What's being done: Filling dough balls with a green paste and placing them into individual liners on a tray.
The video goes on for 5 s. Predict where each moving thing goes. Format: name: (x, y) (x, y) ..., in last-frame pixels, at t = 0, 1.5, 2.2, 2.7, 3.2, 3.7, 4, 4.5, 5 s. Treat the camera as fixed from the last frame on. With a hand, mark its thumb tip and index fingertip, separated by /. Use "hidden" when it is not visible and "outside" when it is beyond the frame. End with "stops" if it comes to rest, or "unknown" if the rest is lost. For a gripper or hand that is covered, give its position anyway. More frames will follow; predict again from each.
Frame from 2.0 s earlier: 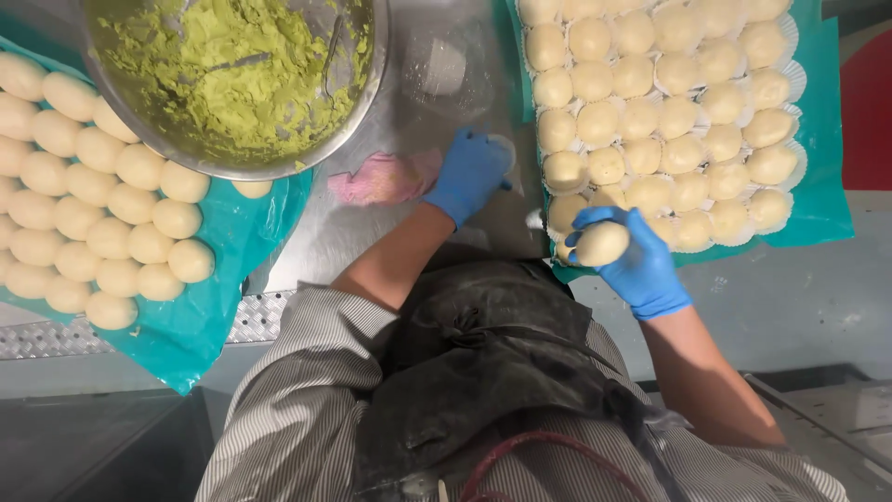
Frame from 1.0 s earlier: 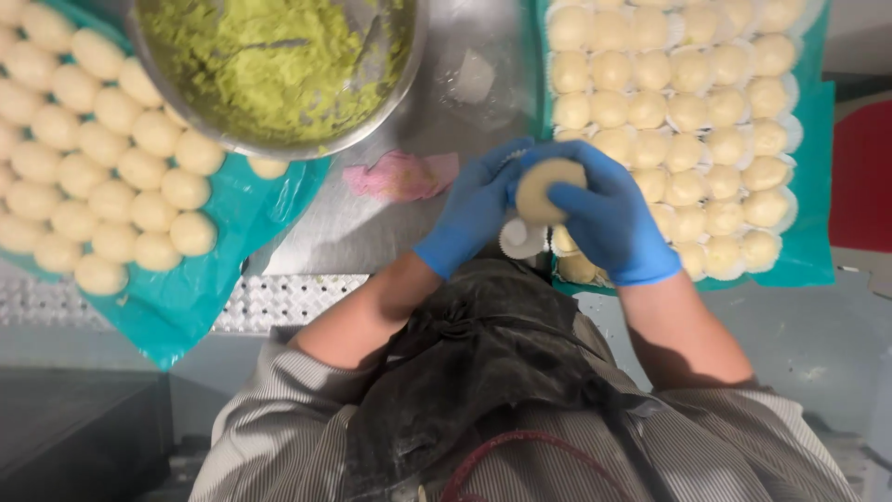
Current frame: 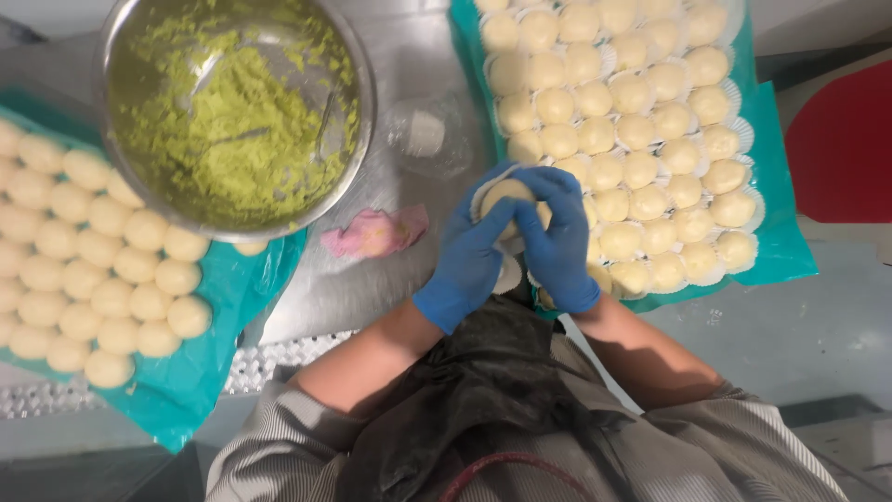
steel bowl of green paste: (237, 109) (237, 109) (270, 124) (274, 140) (250, 143) (266, 139) (276, 142) (264, 148) (254, 139)
left hand: (500, 195)/(503, 164) (397, 231)/(408, 213) (282, 238)/(277, 225) (277, 235)/(281, 218) (283, 226)/(297, 228) (273, 230)/(298, 214) (271, 235)/(298, 219) (280, 241)/(304, 229) (281, 241)/(311, 228)

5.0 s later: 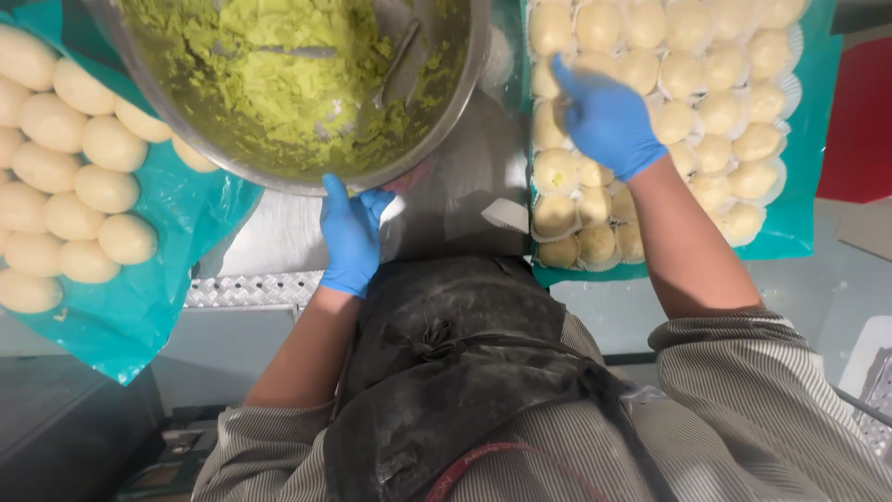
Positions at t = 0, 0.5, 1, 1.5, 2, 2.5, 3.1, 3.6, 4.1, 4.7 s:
steel bowl of green paste: (295, 39) (292, 45) (299, 40) (278, 31) (286, 49) (282, 25) (277, 49) (287, 68) (272, 44) (289, 62)
left hand: (327, 179)/(357, 169) (321, 189)/(349, 177) (325, 189)/(353, 190) (323, 195)/(354, 187) (322, 199)/(348, 186) (327, 199)/(354, 198) (323, 205)/(350, 225) (324, 207)/(349, 194) (325, 213)/(352, 194) (332, 210)/(354, 236)
right hand: (572, 110)/(556, 66) (410, 126)/(412, 124) (411, 123)/(420, 129) (578, 73)/(562, 36) (418, 120)/(431, 121) (417, 124)/(426, 123) (538, 8)/outside (454, 93)/(469, 98) outside (455, 80)/(428, 75)

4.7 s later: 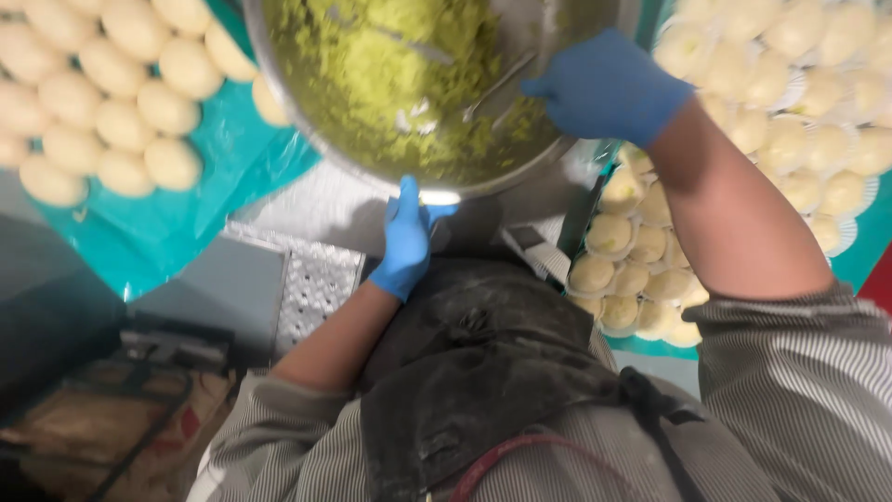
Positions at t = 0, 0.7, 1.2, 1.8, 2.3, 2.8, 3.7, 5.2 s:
steel bowl of green paste: (439, 42) (424, 30) (426, 31) (440, 33) (433, 28) (416, 8) (431, 32) (419, 36)
left hand: (406, 189)/(419, 219) (405, 197)/(419, 222) (405, 198)/(439, 200) (406, 187)/(419, 225) (404, 182)/(420, 210) (402, 186)/(432, 178) (400, 178)/(418, 186) (392, 169)/(416, 159)
right hand: (569, 100)/(540, 87) (697, 34)/(664, 32) outside (556, 105)/(525, 103) (547, 130)/(556, 135) (758, 36)/outside (558, 128)/(558, 136) (537, 96)/(543, 98)

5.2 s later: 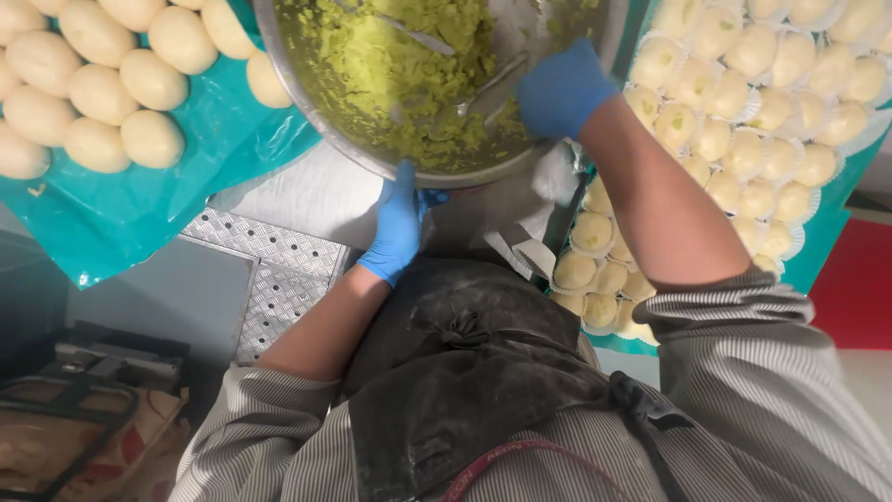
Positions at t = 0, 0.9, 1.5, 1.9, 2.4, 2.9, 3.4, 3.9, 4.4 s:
steel bowl of green paste: (439, 35) (435, 27) (445, 32) (458, 65) (451, 40) (441, 14) (448, 64) (449, 33) (448, 3)
left hand: (403, 163)/(426, 156) (372, 157)/(392, 157) (380, 151)/(397, 152) (387, 157)/(404, 172) (387, 155)/(402, 174) (382, 145)/(396, 170) (376, 148)/(389, 158) (392, 150)/(407, 168) (387, 139)/(402, 173)
right hand: (545, 103)/(550, 106) (721, 159)/(691, 139) (656, 126)/(640, 91) (554, 109)/(564, 114) (679, 158)/(642, 142) (697, 224)/(690, 209) (511, 121)/(515, 125) (682, 185)/(646, 172) (684, 256)/(681, 242)

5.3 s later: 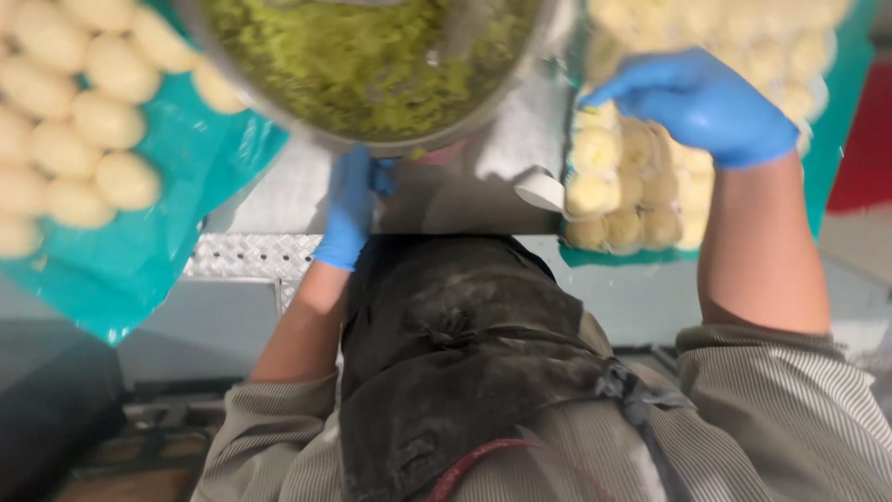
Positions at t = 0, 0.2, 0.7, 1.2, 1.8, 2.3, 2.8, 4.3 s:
steel bowl of green paste: (365, 14) outside outside outside (382, 39) outside outside outside
right hand: (631, 113)/(595, 102) (685, 191)/(659, 170) (674, 244)/(666, 208) (627, 225)/(623, 226) (470, 85)/(488, 90) (737, 171)/(711, 144) (706, 234)/(701, 210) (756, 184)/(740, 157)

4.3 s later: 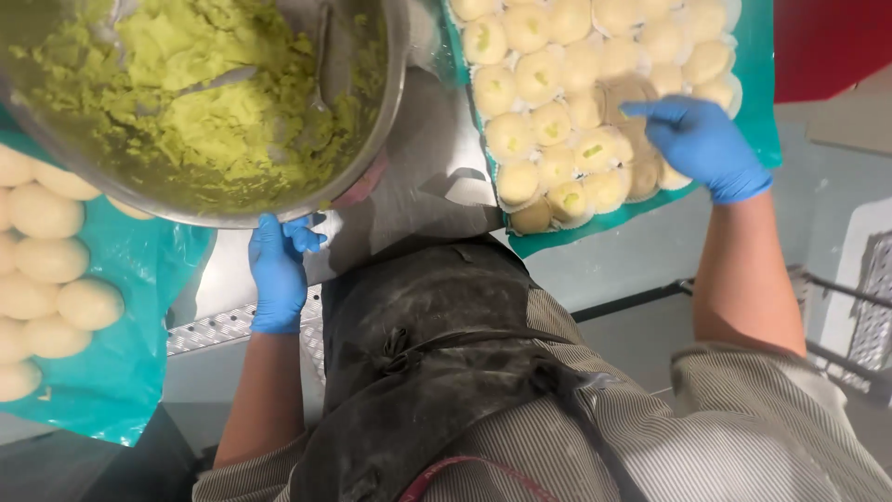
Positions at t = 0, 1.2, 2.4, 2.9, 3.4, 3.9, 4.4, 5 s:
steel bowl of green paste: (195, 56) (184, 59) (185, 61) (197, 48) (204, 59) (217, 84) (216, 71) (194, 48)
left hand: (263, 219)/(289, 227) (255, 232)/(289, 252) (262, 238)/(294, 255) (265, 235)/(298, 255) (265, 245)/(298, 258) (264, 245)/(302, 267) (264, 243)/(296, 271) (267, 246)/(298, 263)
right hand: (648, 131)/(626, 108) (566, 45)/(556, 25) (583, 44)/(550, 26) (612, 13)/outside outside (314, 184)/(308, 185) (345, 139)/(328, 154) outside

